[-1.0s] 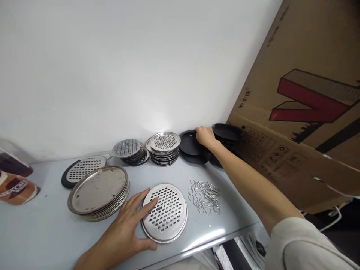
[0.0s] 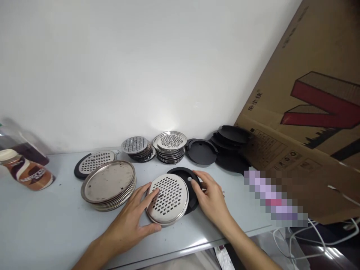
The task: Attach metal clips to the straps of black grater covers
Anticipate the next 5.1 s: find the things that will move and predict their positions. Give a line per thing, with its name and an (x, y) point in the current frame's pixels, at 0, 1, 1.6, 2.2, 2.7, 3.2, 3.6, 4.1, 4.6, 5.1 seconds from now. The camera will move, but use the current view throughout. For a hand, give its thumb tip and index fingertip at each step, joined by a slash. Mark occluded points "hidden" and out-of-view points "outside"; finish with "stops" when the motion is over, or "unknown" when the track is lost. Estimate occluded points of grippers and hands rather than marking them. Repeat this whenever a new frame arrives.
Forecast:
round perforated steel grater case: (167, 199) (170, 207) (169, 208) (170, 199) hidden hidden hidden hidden hidden hidden
black round grater cover with strap: (187, 187) (187, 209) (188, 210) (179, 206) (174, 206) (169, 206) stops
small metal clip with ring: hidden hidden hidden hidden hidden hidden hidden hidden (201, 186) (200, 179)
left hand: (154, 221)/(158, 190) (163, 236)/(167, 192) (162, 237)/(166, 193) (155, 221)/(146, 178) (152, 211)/(158, 193) (149, 206)/(156, 195) (149, 205)/(156, 193) (150, 205)/(157, 192) (152, 202)/(160, 191) (184, 185)/(187, 186)
right hand: (195, 180)/(192, 172) (188, 235)/(189, 186) (184, 239)/(185, 189) (194, 215)/(193, 193) (189, 222)/(191, 187) (189, 227)/(187, 195) (205, 197)/(198, 194) (210, 189)/(204, 191) (206, 192)/(202, 191) (207, 180)/(201, 179)

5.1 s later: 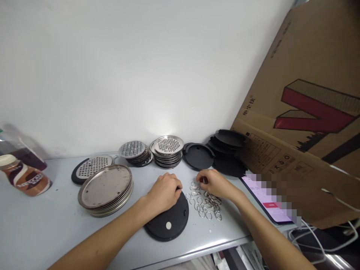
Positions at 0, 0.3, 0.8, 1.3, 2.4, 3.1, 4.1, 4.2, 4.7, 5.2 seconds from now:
small metal clip with ring: (197, 184) (192, 184) (189, 183) (188, 184) (167, 179) (167, 182) (165, 185) stops
left hand: (180, 190)/(184, 191) (190, 188)/(193, 188) (185, 181)/(187, 182) (191, 180)/(190, 176) (165, 184)/(166, 179) (162, 185)/(166, 183) (161, 183)/(167, 182) (163, 185)/(167, 182) (163, 184)/(166, 178) (171, 191)/(172, 180)
right hand: (204, 184)/(198, 184) (200, 182)/(192, 182) (195, 185)/(193, 185) (193, 187)/(192, 186) (177, 179)/(173, 180) (170, 182)/(168, 182) (168, 186)/(169, 187) stops

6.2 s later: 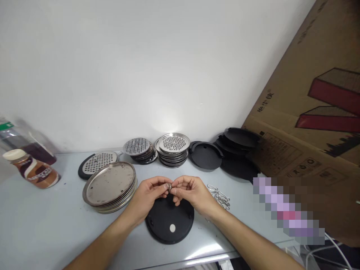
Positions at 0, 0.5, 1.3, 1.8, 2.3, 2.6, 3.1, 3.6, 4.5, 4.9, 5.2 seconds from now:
left hand: (171, 185)/(172, 183) (168, 183)/(169, 180) (171, 185)/(173, 184) (169, 185)/(171, 184) (168, 184)/(171, 183) (167, 183)/(170, 182) (169, 184)/(172, 183) (168, 184)/(171, 185) (165, 181)/(168, 182) (162, 178)/(164, 175) (167, 184)/(171, 184)
right hand: (170, 191)/(170, 188) (174, 190)/(168, 184) (172, 189)/(171, 188) (170, 189)/(165, 191) (169, 190)/(166, 191) (172, 187)/(165, 187) (172, 188)/(168, 193) (172, 189)/(167, 194) (172, 187)/(170, 193) (174, 183)/(170, 187) (171, 189)/(172, 184)

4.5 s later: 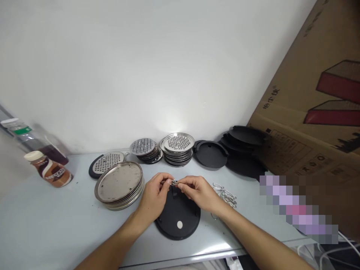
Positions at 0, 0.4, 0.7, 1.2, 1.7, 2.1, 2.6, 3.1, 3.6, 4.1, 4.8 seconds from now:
left hand: (171, 179)/(174, 180) (168, 177)/(170, 174) (173, 182)/(177, 182) (177, 185)/(181, 185) (174, 180)/(175, 178) (169, 181)/(173, 180) (168, 182)/(173, 181) (168, 182)/(172, 182) (170, 190)/(173, 182) (169, 190)/(175, 184) (169, 189)/(177, 187)
right hand: (179, 185)/(176, 191) (180, 181)/(177, 185) (177, 186)/(178, 182) (180, 187)/(176, 177) (179, 183)/(175, 178) (180, 180)/(174, 181) (180, 182)/(174, 184) (179, 181)/(172, 182) (180, 184)/(173, 186) stops

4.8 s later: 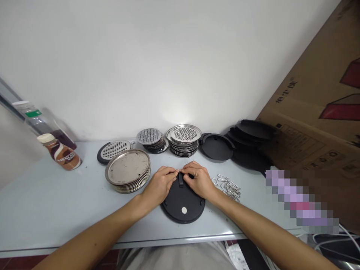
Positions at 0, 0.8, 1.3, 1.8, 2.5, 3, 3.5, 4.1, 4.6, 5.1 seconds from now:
round perforated steel grater case: hidden hidden hidden hidden (112, 131) (44, 192) (65, 189) (78, 191) stops
black round grater cover with strap: (182, 198) (182, 198) (183, 192) (181, 175) (100, 153) (31, 213) (51, 210) (63, 213) stops
small metal clip with ring: (179, 171) (184, 168) (196, 169) (202, 168) hidden hidden hidden hidden hidden hidden
left hand: (175, 177)/(183, 175) (177, 177)/(183, 170) (178, 221)/(194, 185) (173, 184)/(176, 171) (92, 135)/(95, 136) (37, 188)/(37, 185) (59, 187)/(61, 186) unknown
right hand: (186, 173)/(179, 175) (189, 170)/(182, 165) (199, 168)/(196, 164) (202, 166)/(198, 165) (194, 165)/(191, 167) (191, 169)/(189, 170) (191, 169)/(189, 170) (185, 201)/(183, 185) (192, 216)/(189, 191) (192, 216)/(189, 191)

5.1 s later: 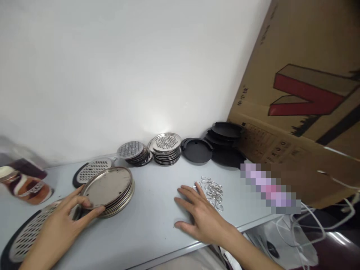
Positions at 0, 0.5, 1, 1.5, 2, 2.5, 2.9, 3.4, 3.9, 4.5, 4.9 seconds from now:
shallow round steel tray: (106, 188) (108, 187) (165, 209) (166, 202) stops
flat perforated steel disc: (130, 149) (130, 149) (130, 149) (130, 149) (130, 149) (131, 149) (131, 148) (162, 190) (170, 203) (166, 203) (167, 202)
right hand: (177, 227)/(174, 201) (179, 226)/(175, 198) (191, 203)/(193, 179) (189, 192)/(188, 177) (190, 195)/(187, 180) (189, 208)/(185, 184) (187, 210)/(185, 184) (188, 216)/(184, 185) (187, 222)/(181, 189) (178, 235)/(171, 202) (180, 225)/(174, 197)

